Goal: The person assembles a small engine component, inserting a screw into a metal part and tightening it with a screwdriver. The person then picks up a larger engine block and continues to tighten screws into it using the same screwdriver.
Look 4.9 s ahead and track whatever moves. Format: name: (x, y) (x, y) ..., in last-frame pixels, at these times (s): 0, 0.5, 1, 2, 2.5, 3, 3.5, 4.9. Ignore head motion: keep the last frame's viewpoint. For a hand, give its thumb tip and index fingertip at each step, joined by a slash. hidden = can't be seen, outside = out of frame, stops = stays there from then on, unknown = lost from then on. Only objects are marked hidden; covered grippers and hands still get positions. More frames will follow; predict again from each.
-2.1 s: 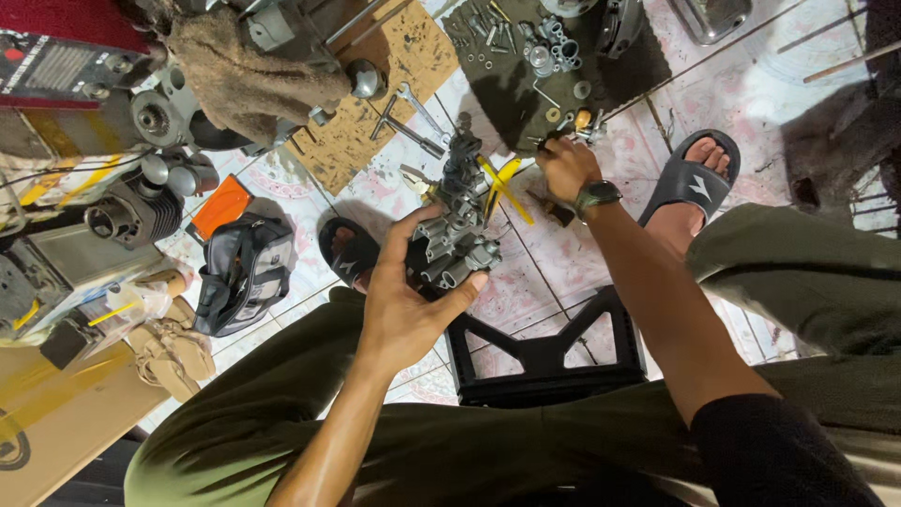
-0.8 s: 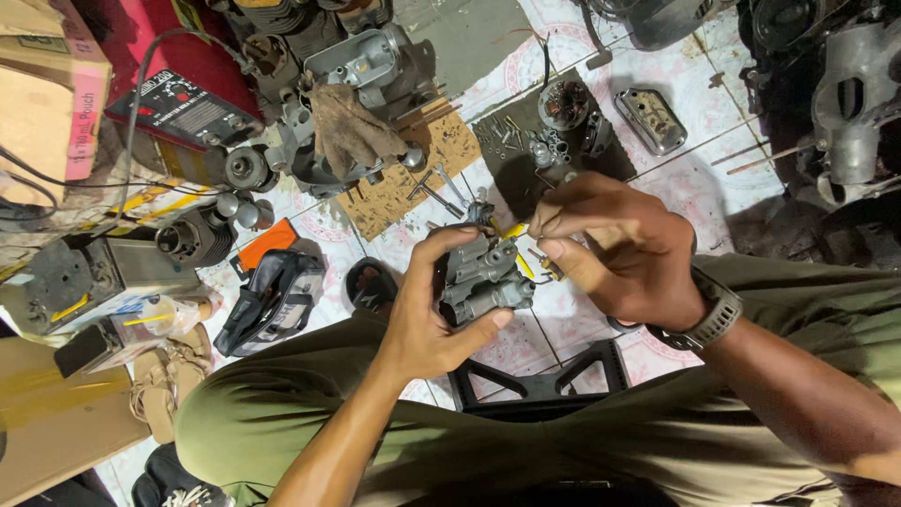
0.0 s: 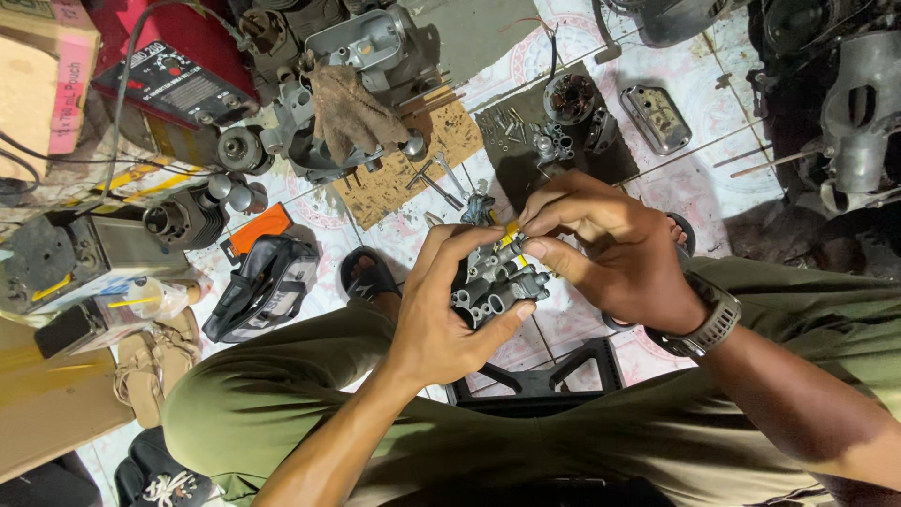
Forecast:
grey metal carburetor body: (494, 283) (489, 285) (489, 286) (486, 284) (464, 244) (461, 236) (465, 266) (475, 292)
yellow and black stubby screwdriver: (549, 262) (549, 262) (549, 262) (549, 262) (549, 262) (545, 263) (547, 170) (573, 241)
left hand: (521, 306)/(496, 232) (517, 304)/(492, 230) (519, 312)/(497, 239) (517, 306)/(498, 237) (480, 277)/(447, 196) (476, 273)/(456, 198) (486, 303)/(468, 219) (486, 352)/(488, 241)
right hand: (530, 245)/(529, 234) (524, 254)/(519, 235) (533, 263)/(523, 245) (532, 261)/(516, 244) (540, 228)/(547, 212) (544, 276)/(549, 256) (539, 173)/(535, 160) (537, 258)/(536, 206)

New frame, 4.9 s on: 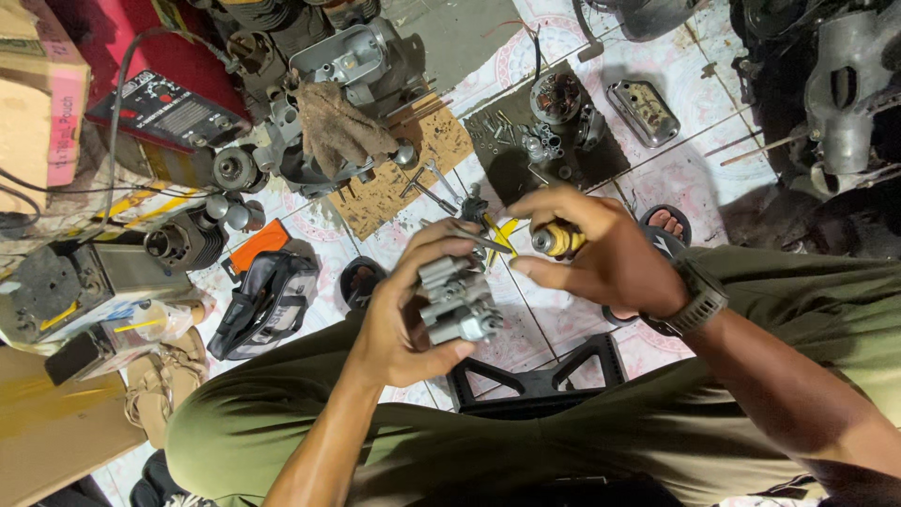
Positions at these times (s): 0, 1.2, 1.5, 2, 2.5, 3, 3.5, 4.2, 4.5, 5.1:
grey metal carburetor body: (456, 297) (473, 310) (478, 311) (478, 315) (475, 313) (484, 314) (461, 289) (451, 289) stops
yellow and black stubby screwdriver: (549, 241) (567, 218) (570, 229) (560, 255) (549, 259) (534, 262) (572, 221) (551, 257) (548, 258) (542, 260)
left hand: (471, 355)/(466, 247) (485, 353)/(488, 264) (486, 350)/(496, 270) (479, 351)/(496, 272) (470, 348)/(487, 274) (481, 350)/(502, 274) (475, 320)/(460, 243) (478, 318)/(458, 240) (480, 320)/(460, 240) (476, 318)/(453, 237)
right hand: (519, 259)/(514, 208) (553, 235)/(552, 207) (561, 227)/(570, 227) (555, 272)/(563, 264) (535, 291)/(532, 271) (526, 286)/(517, 262) (568, 248)/(560, 199) (561, 269)/(547, 246) (558, 265)/(545, 249) (558, 281)/(532, 242)

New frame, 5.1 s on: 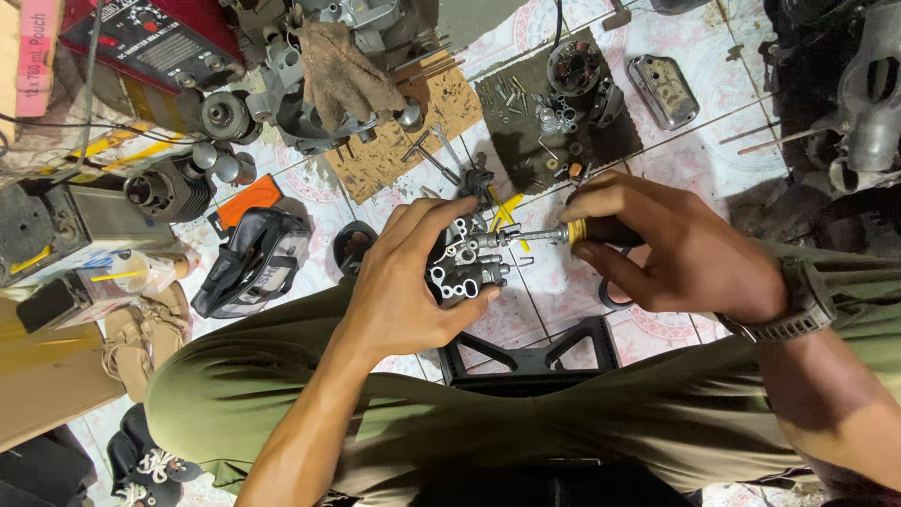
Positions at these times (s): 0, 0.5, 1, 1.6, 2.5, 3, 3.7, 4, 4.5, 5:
grey metal carburetor body: (463, 261) (462, 263) (461, 262) (462, 260) (452, 245) stops
yellow and black stubby screwdriver: (576, 232) (576, 237) (569, 227) (568, 229) (576, 216) (583, 215) stops
left hand: (491, 291)/(473, 201) (489, 291)/(473, 204) (487, 290)/(470, 203) (490, 287)/(471, 202) (465, 274)/(461, 195) (464, 275)/(446, 194) (460, 271)/(451, 199) (470, 275)/(457, 199) (464, 271)/(454, 201) (469, 277)/(460, 201)
right hand: (582, 258)/(561, 214) (575, 263)/(574, 223) (572, 244)/(565, 220) (569, 247)/(566, 227) (570, 243)/(573, 204) (578, 238)/(567, 195) (576, 256)/(576, 200) (576, 255)/(583, 198) (582, 233)/(576, 222) (575, 245)/(585, 203)

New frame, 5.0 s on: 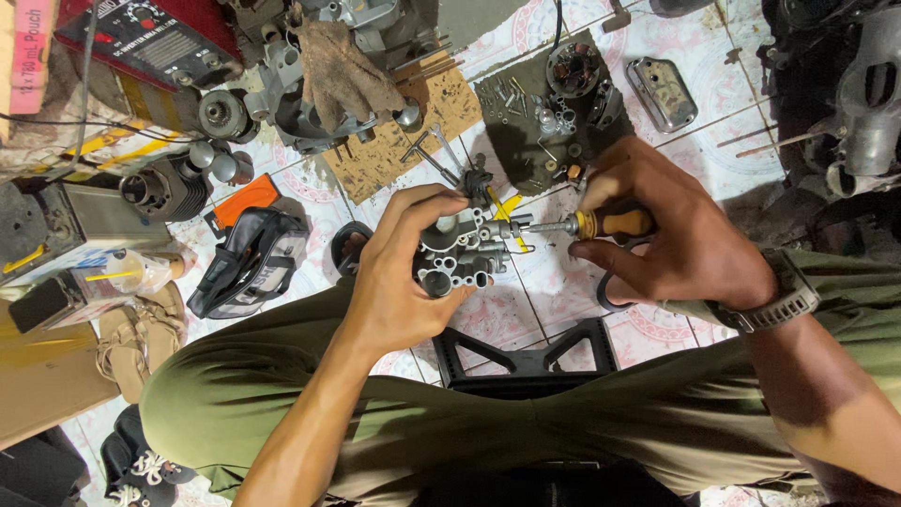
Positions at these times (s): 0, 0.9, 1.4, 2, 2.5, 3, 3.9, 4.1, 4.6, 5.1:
left hand: (470, 280)/(463, 204) (471, 280)/(462, 202) (467, 280)/(459, 199) (465, 281)/(460, 201) (471, 282)/(462, 204) (487, 276)/(459, 188) (474, 263)/(450, 184) (469, 256)/(452, 194) (472, 257)/(454, 197) (474, 258)/(455, 202)
right hand: (577, 249)/(588, 207) (580, 256)/(583, 207) (577, 241)/(561, 205) (573, 255)/(577, 209) (583, 228)/(574, 214) (571, 257)/(585, 211) (575, 240)/(559, 199) (568, 248)/(561, 206) (565, 248)/(555, 214) (570, 238)/(560, 212)

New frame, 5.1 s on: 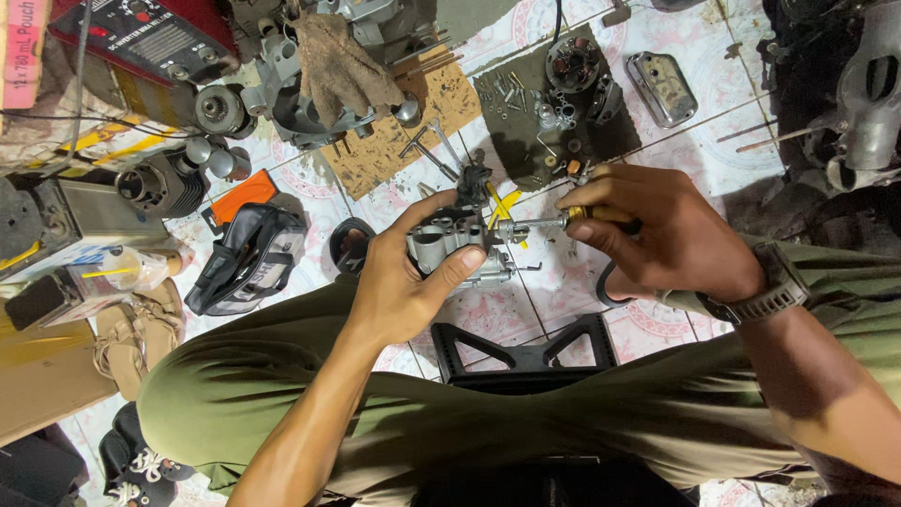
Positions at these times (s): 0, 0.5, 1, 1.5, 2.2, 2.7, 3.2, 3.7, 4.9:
grey metal carburetor body: (453, 246) (457, 250) (466, 249) (477, 252) (455, 203) (433, 216) (424, 223) (425, 230) (413, 226)
yellow and black stubby screwdriver: (574, 217) (579, 220) (587, 213) (596, 220) (567, 229) (560, 256) (567, 260) (564, 265) (561, 262)
small metal screw: (511, 225) (513, 231) (522, 229) (533, 233) (519, 206) (504, 230) (499, 240) (503, 244) (490, 239)
left hand: (476, 252)/(456, 196) (478, 257)/(460, 201) (463, 224)/(480, 236) (474, 229)/(486, 236) (461, 246)/(422, 159) (500, 303)/(386, 181) (480, 253)/(382, 201) (495, 261)/(395, 201) (498, 254)/(378, 192)
right hand: (572, 232)/(562, 206) (568, 243)/(567, 210) (576, 227)/(588, 193) (583, 241)/(572, 222) (562, 240)/(518, 197) (560, 258)/(511, 218) (549, 276)/(510, 226) (539, 283)/(534, 243) (547, 289)/(519, 242)

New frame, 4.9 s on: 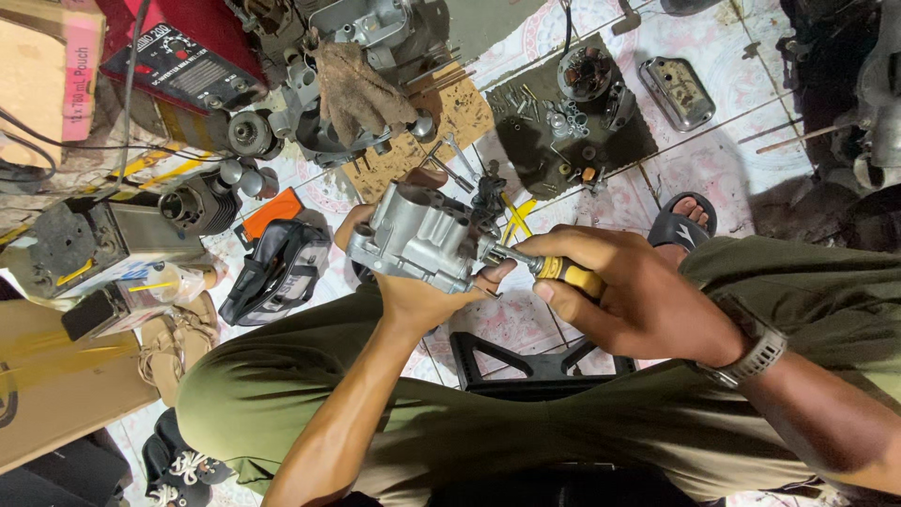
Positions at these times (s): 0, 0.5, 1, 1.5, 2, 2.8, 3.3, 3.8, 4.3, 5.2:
grey metal carburetor body: (418, 238) (416, 235) (416, 237) (433, 219) (420, 231) (420, 243) (426, 247) (441, 243) (427, 225) (427, 244)
yellow and black stubby screwdriver: (555, 269) (549, 263) (548, 259) (567, 246) (556, 253) (559, 250) (557, 254) (567, 241) (545, 250) (538, 265)
small metal screw: (491, 248) (489, 241) (488, 242) (503, 233) (495, 237) (496, 242) (496, 243) (510, 225) (491, 224) (486, 249)
left hand: (500, 262)/(384, 207) (498, 258)/(379, 209) (505, 262)/(413, 194) (487, 254)/(388, 189) (476, 254)/(374, 211) (389, 237)/(431, 209) (370, 228)/(429, 197) (483, 296)/(391, 237) (369, 254)/(387, 186) (361, 236)/(408, 195)
right hand: (541, 294)/(515, 250) (543, 272)/(519, 239) (546, 269)/(533, 239) (550, 269)/(541, 234) (545, 274)/(540, 230) (549, 277)/(549, 229) (555, 267)/(541, 236) (546, 267)/(544, 229) (522, 260)/(534, 236) (518, 268)/(521, 247)

